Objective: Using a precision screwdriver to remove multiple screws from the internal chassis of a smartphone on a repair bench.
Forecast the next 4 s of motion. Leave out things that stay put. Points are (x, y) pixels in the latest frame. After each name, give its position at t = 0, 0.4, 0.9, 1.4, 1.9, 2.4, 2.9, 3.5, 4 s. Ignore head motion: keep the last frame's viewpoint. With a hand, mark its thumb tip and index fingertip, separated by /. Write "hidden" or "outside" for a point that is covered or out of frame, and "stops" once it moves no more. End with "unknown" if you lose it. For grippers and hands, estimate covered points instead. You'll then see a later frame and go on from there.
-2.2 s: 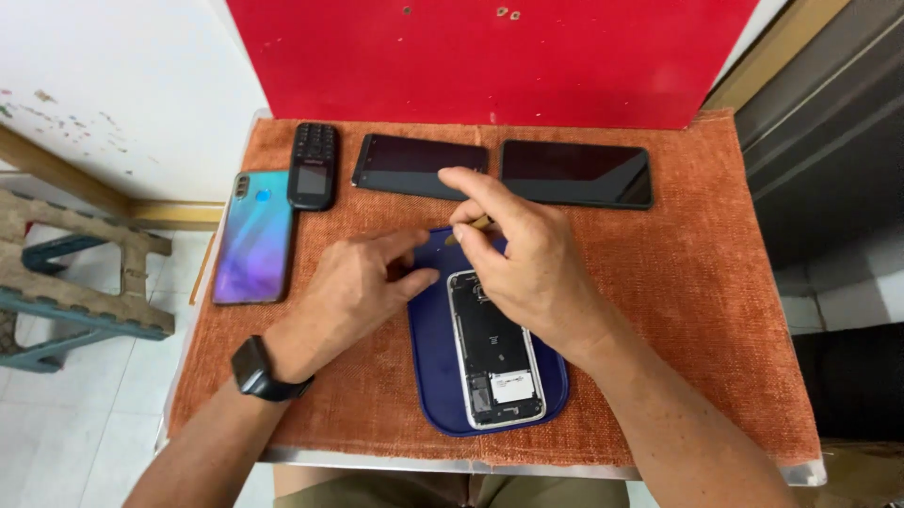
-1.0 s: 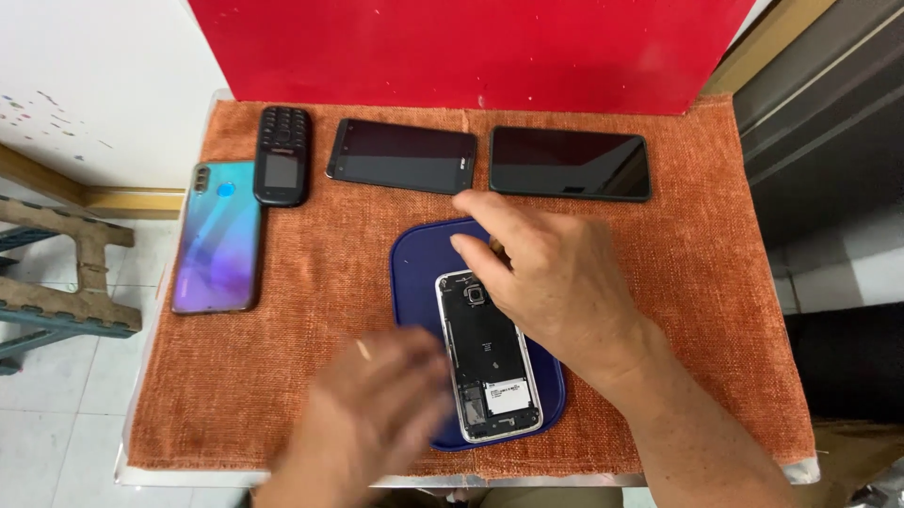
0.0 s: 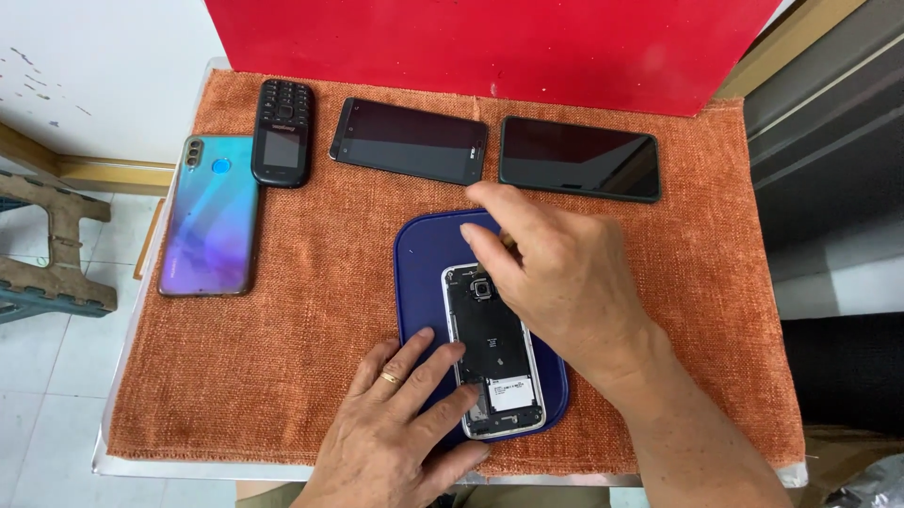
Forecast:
gold precision screwdriver: (507, 241) (503, 243) (498, 246) (493, 249) (496, 262) hidden hidden hidden hidden
right hand: (466, 223)/(475, 186) (461, 229)/(464, 223) (479, 241)/(442, 203) (472, 236)/(446, 200) (475, 258)/(433, 215) (464, 240)/(466, 206) (480, 249)/(436, 211) (476, 253)/(429, 214) (474, 245)/(446, 205)

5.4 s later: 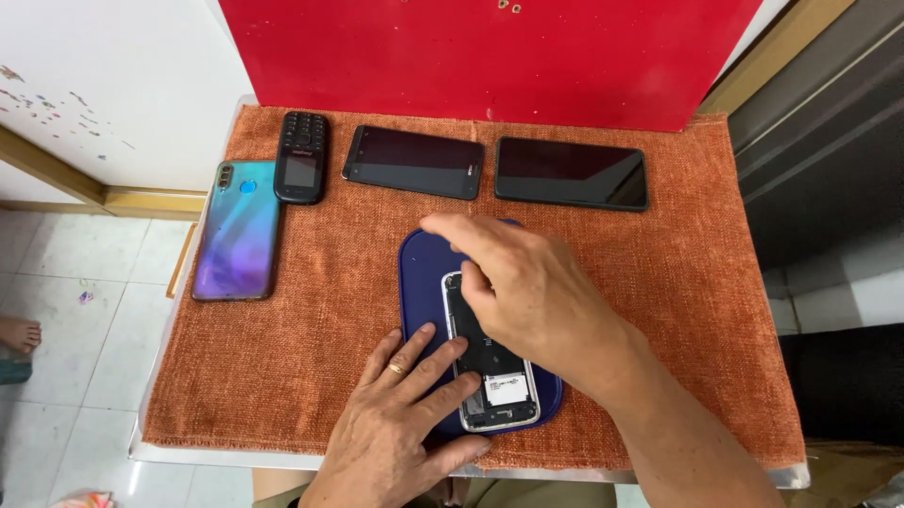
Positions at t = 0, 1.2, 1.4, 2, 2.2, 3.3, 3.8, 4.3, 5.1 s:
right hand: (467, 257)/(424, 220) (466, 253)/(440, 216) (466, 255)/(436, 220) (461, 248)/(446, 215) (461, 256)/(431, 222) (471, 254)/(431, 223) (464, 256)/(440, 216) (466, 262)/(430, 220) (467, 253)/(443, 216)

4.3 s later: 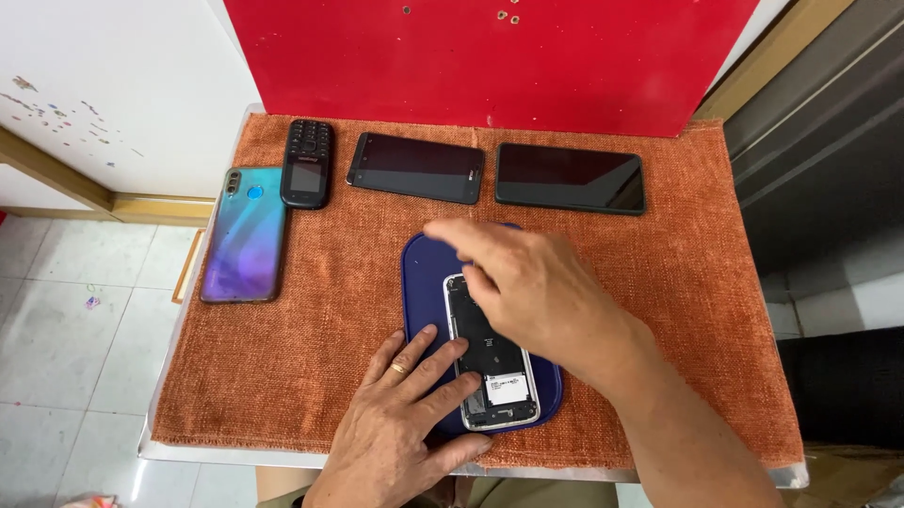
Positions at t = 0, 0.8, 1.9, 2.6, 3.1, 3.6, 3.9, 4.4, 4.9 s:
right hand: (467, 263)/(432, 223) (469, 255)/(445, 219) (470, 264)/(431, 228) (465, 256)/(437, 222) (480, 262)/(452, 192) (468, 249)/(434, 219) (468, 261)/(427, 219) (463, 249)/(446, 212) (468, 268)/(424, 226)

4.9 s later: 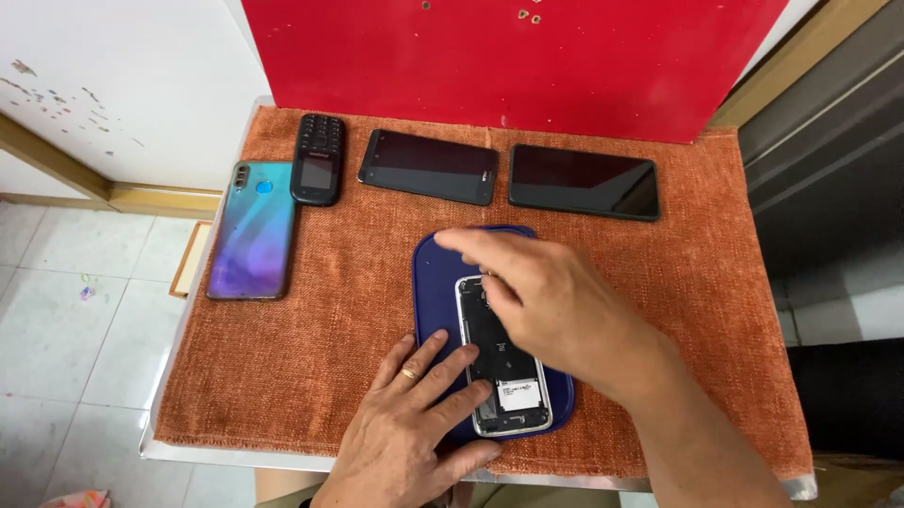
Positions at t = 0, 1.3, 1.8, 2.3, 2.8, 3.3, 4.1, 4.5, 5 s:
right hand: (484, 273)/(441, 230) (496, 272)/(454, 227) (487, 267)/(450, 224) (490, 271)/(447, 222) (482, 262)/(452, 225) (487, 264)/(461, 226) (488, 263)/(447, 225) (485, 264)/(447, 220) (482, 266)/(459, 224)

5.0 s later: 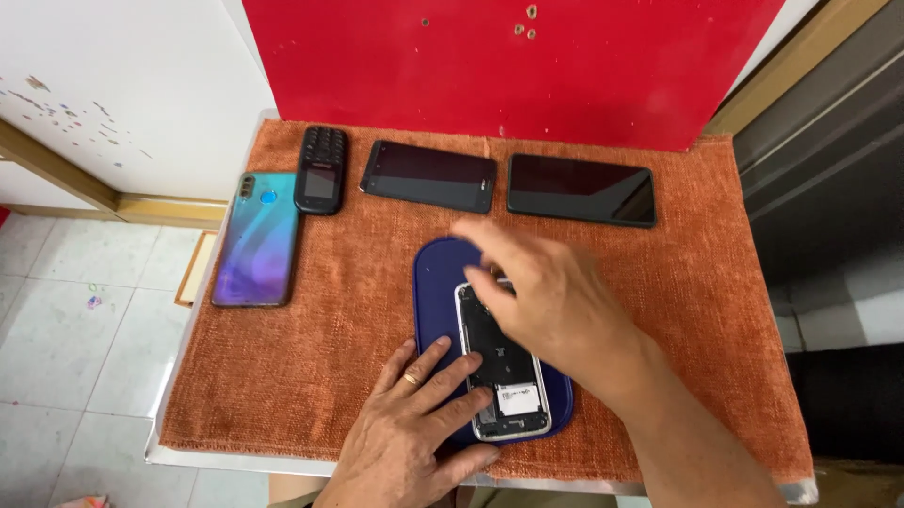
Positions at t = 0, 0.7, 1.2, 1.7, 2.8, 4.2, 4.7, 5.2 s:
right hand: (478, 270)/(455, 230) (474, 265)/(458, 224) (481, 259)/(462, 233) (469, 279)/(449, 231) (481, 261)/(463, 229) (483, 265)/(458, 226) (472, 268)/(455, 219) (463, 304)/(471, 213)

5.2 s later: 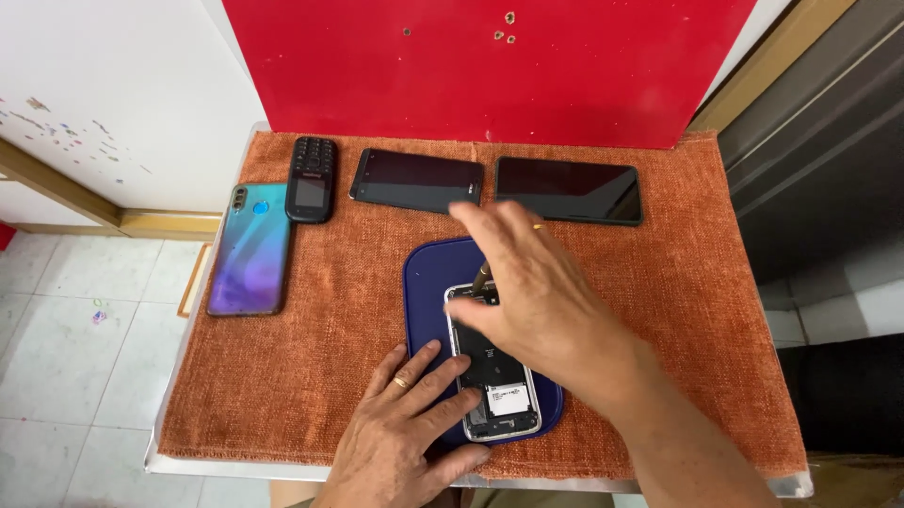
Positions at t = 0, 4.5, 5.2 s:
gold precision screwdriver: (483, 274) hidden (462, 271)
left hand: (487, 454)/(478, 395) (468, 461)/(473, 458) (473, 452)/(474, 417)
right hand: (451, 308)/(456, 218) (462, 271)/(432, 232) (464, 277)/(422, 236)

